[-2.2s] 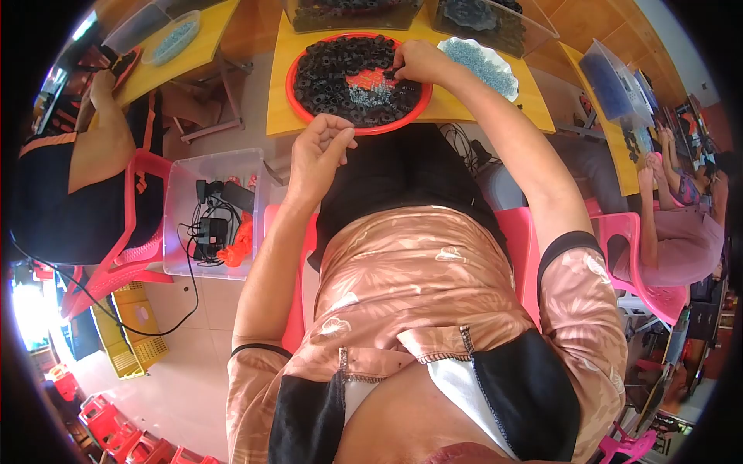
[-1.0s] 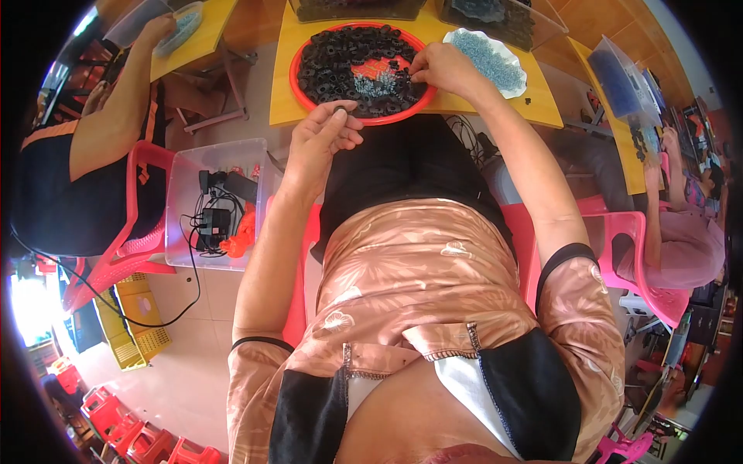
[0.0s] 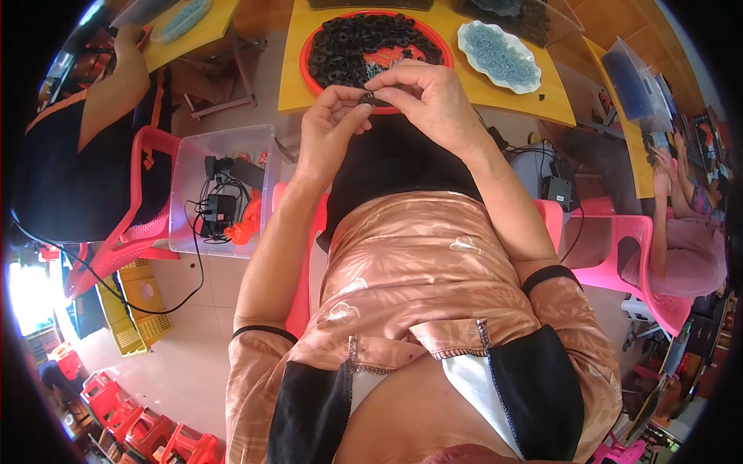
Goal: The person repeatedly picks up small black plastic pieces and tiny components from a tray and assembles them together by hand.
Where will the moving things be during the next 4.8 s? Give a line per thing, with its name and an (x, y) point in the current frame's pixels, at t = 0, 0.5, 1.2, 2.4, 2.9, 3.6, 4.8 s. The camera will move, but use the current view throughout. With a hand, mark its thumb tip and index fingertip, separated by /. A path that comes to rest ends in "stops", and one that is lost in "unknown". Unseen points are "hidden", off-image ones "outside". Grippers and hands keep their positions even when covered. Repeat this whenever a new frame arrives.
small black plastic ring: (366, 100) (363, 99) (359, 97) (377, 110) (384, 113) (388, 118) hidden
left hand: (367, 107)/(367, 94) (364, 109)/(364, 100) (356, 103)/(359, 92) (372, 113)/(375, 108) (376, 116)/(379, 111) (382, 117)/(386, 110) (387, 118)/(398, 119)
right hand: (383, 95)/(377, 85) (376, 120)/(360, 100) (408, 47)/(414, 45) (391, 110)/(380, 100) (394, 110)/(387, 102) (400, 114)/(399, 122) (389, 104)/(398, 138)

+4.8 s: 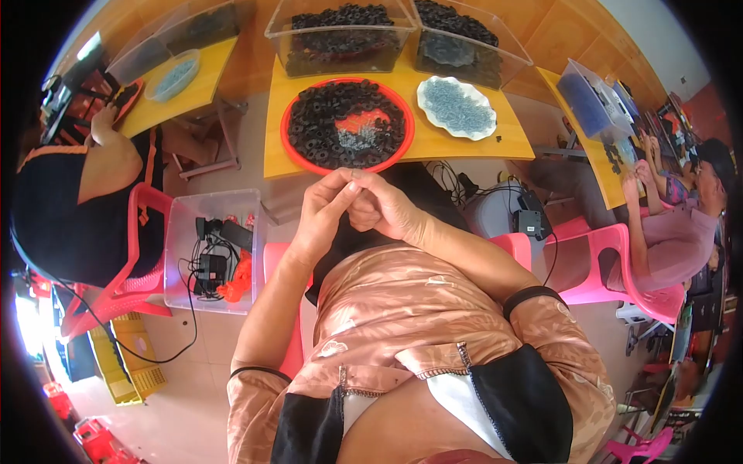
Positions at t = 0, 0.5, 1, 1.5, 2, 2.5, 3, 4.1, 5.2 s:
left hand: (356, 182)/(366, 181) (365, 196)/(369, 183) (360, 193)/(363, 174) (352, 183)/(357, 176) (339, 173)/(341, 160) (328, 165)/(337, 165) (326, 164)/(336, 172) (330, 164)/(337, 171) (345, 135)/(346, 134)
right hand: (356, 170)/(367, 198) (363, 183)/(365, 206) (435, 52)/(447, 77) (366, 85)/(359, 78) (357, 109)/(359, 100) (377, 132)/(377, 126) (383, 114)/(378, 109) (369, 122)/(368, 117) (364, 122)/(361, 133)

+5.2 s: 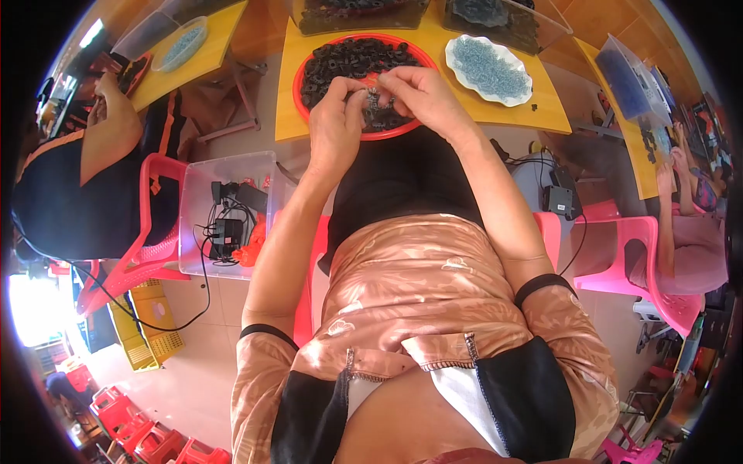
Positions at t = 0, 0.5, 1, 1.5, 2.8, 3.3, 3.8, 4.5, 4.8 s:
small black plastic ring: hidden hidden hidden (358, 91) (384, 135) (357, 133) (355, 133) (366, 140) (367, 141)
tiny metal spring: (374, 90) (364, 94) (384, 76) (378, 87) hidden hidden hidden hidden hidden
left hand: (362, 95)/(363, 93) (356, 94)/(353, 94) (352, 83)/(346, 77) (359, 95)/(359, 81) (380, 123)/(384, 128) (345, 127)/(357, 128) (344, 130)/(354, 129) (357, 135)/(359, 133) (358, 138)/(358, 136)
right hand: (382, 80)/(379, 92) (372, 96)/(372, 98) (393, 78)/(395, 75) (390, 94)/(388, 86) (392, 141)/(396, 141) (414, 78)/(415, 71) (389, 82)/(388, 73) (379, 142)/(368, 116) (380, 143)/(368, 113)

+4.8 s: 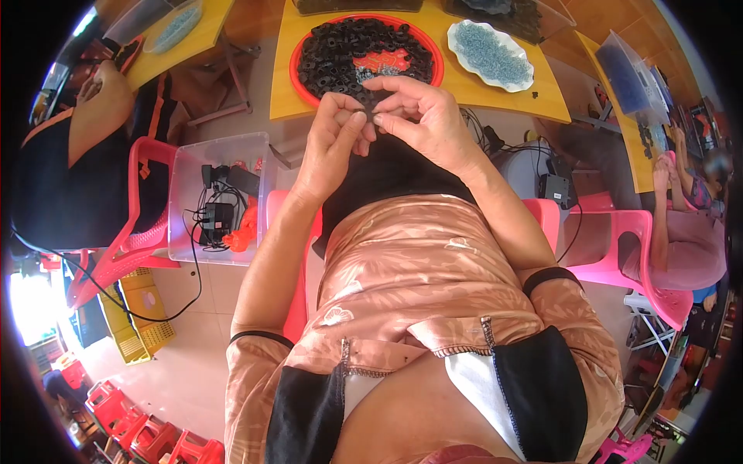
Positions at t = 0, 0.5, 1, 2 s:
left hand: (359, 114)/(359, 112) (368, 117)/(367, 116) (369, 121)/(369, 119) (374, 121)/(368, 111)
right hand: (382, 120)/(371, 88) (388, 122)/(380, 96) (379, 129)/(381, 130) (446, 25)/(432, 13)

